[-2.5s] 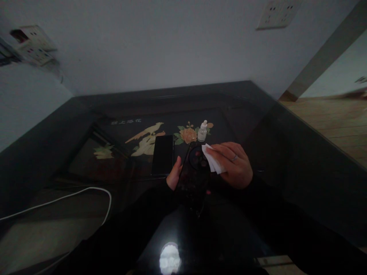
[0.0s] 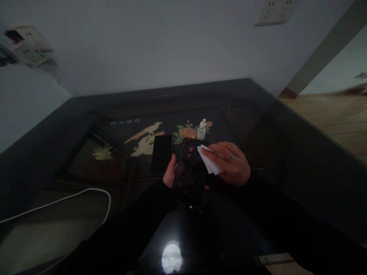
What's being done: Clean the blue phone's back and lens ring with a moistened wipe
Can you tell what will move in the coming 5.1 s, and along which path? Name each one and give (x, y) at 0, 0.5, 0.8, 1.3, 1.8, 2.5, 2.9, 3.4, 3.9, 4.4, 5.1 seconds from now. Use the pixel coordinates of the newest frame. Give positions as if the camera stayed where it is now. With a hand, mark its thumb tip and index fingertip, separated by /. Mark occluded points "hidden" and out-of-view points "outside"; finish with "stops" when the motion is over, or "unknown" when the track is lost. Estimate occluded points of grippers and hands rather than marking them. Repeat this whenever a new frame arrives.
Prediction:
black phone case with charm: (190, 170) (192, 174) (193, 174) (190, 179) (192, 178) (192, 169) (194, 176) (190, 173) (189, 174) (195, 171) hidden
folded white wipe: (209, 160) (206, 162) (209, 160) (200, 177) (200, 169) (224, 154) (203, 167) (198, 167) (195, 169) (209, 150) (206, 154)
left hand: (177, 154)/(196, 150) (181, 157)/(203, 156) (182, 155)/(202, 156) (182, 153)/(204, 154) (185, 156)/(207, 157) (177, 154)/(204, 158) (180, 155)/(200, 153) (182, 154)/(199, 151) (178, 154)/(198, 152) (182, 154)/(203, 155) unknown
right hand: (213, 162)/(201, 152) (210, 164)/(199, 154) (211, 162)/(200, 153) (206, 173)/(195, 165) (207, 168)/(195, 159) (219, 162)/(215, 145) (207, 170)/(195, 158) (206, 170)/(194, 159) (206, 169)/(193, 159) (212, 159)/(201, 147) (209, 164)/(198, 152)

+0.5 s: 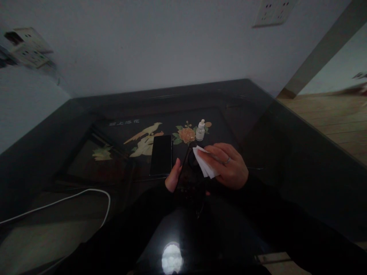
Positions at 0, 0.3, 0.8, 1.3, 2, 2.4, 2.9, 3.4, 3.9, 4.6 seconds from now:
folded white wipe: (204, 163) (207, 160) (198, 177) (198, 169) (222, 155) (201, 168) (196, 168) (193, 169) (207, 151) (204, 155)
right hand: (208, 164)/(197, 155) (210, 163)/(199, 154) (204, 174)/(193, 165) (205, 168)/(193, 160) (217, 163)/(213, 146) (205, 170)/(193, 159) (204, 170)/(192, 160) (204, 169)/(191, 159) (210, 160)/(199, 148) (208, 165)/(196, 153)

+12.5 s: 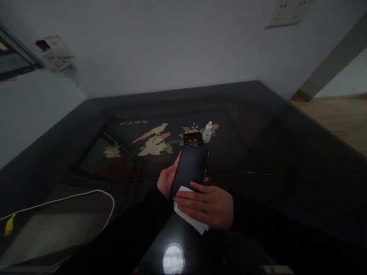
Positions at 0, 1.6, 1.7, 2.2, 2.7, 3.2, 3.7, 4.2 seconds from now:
blue smartphone: (190, 174) hidden (192, 176) (191, 174) (187, 172) (183, 170) (192, 179) (197, 186)
folded white wipe: (190, 212) (192, 191) (189, 203) (189, 212) (194, 207) (199, 198) (221, 153) (204, 168)
right hand: (194, 216)/(178, 208) (197, 199)/(183, 185) (196, 203)/(181, 193) (195, 209)/(180, 202) (200, 210)/(184, 199) (205, 204)/(188, 195) (222, 157)/(214, 146) (207, 175)/(197, 159)

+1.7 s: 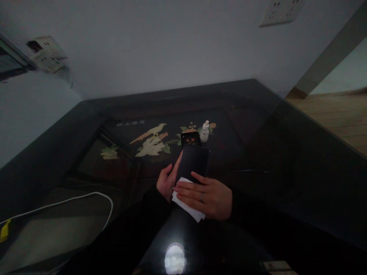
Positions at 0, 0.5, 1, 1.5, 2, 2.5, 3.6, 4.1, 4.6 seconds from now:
blue smartphone: (191, 174) (189, 172) (186, 170) (182, 169) (191, 177) (195, 184) (191, 175) (183, 174) (184, 171)
folded white wipe: (188, 201) (189, 210) (193, 205) (197, 195) (219, 151) (202, 165) (185, 215) (198, 199) (194, 217)
left hand: (174, 165)/(185, 157) (173, 164)/(184, 155) (171, 162)/(180, 152) (168, 161)/(179, 152) (176, 166)/(185, 154) (184, 171)/(198, 161) (173, 164)/(184, 157) (172, 162)/(188, 157) (172, 160)/(188, 155)
right hand: (195, 201)/(180, 191) (194, 207)/(179, 201) (199, 207)/(183, 198) (203, 202)/(187, 193) (220, 155)/(211, 144) (206, 173)/(195, 157) (190, 216)/(173, 211) (201, 196)/(189, 190) (197, 213)/(183, 210)

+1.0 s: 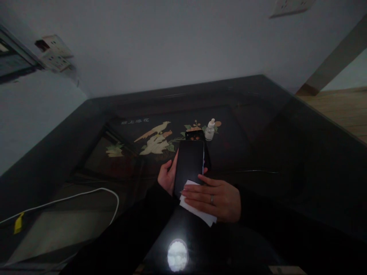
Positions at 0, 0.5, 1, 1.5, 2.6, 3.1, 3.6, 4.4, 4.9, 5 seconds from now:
blue smartphone: (190, 170) (186, 168) (195, 177) (199, 185) (195, 175) (187, 173) (188, 171) (194, 181) (198, 189) (201, 179)
folded white wipe: (197, 205) (202, 196) (225, 150) (207, 166) (189, 215) (203, 200) (198, 218) (208, 165) (201, 171) (191, 198)
left hand: (174, 161)/(183, 151) (172, 160)/(183, 151) (180, 165)/(189, 153) (188, 171)/(202, 161) (177, 164)/(188, 156) (176, 161)/(192, 156) (175, 159)/(192, 155) (182, 165)/(192, 155) (183, 165)/(195, 161) (182, 166)/(194, 161)
right hand: (204, 208)/(187, 198) (208, 203)/(191, 194) (226, 155)/(217, 143) (211, 173)/(200, 156) (194, 217)/(177, 211) (206, 197)/(193, 190) (201, 214)/(187, 210) (210, 181)/(198, 164) (206, 183)/(194, 167) (200, 201)/(184, 188)

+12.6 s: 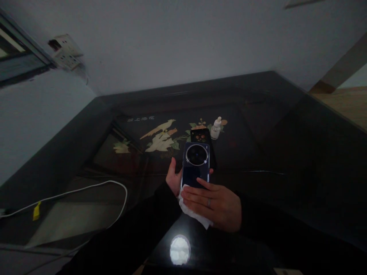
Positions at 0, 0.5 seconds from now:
right hand: (198, 212)/(183, 202) (191, 218)/(180, 206)

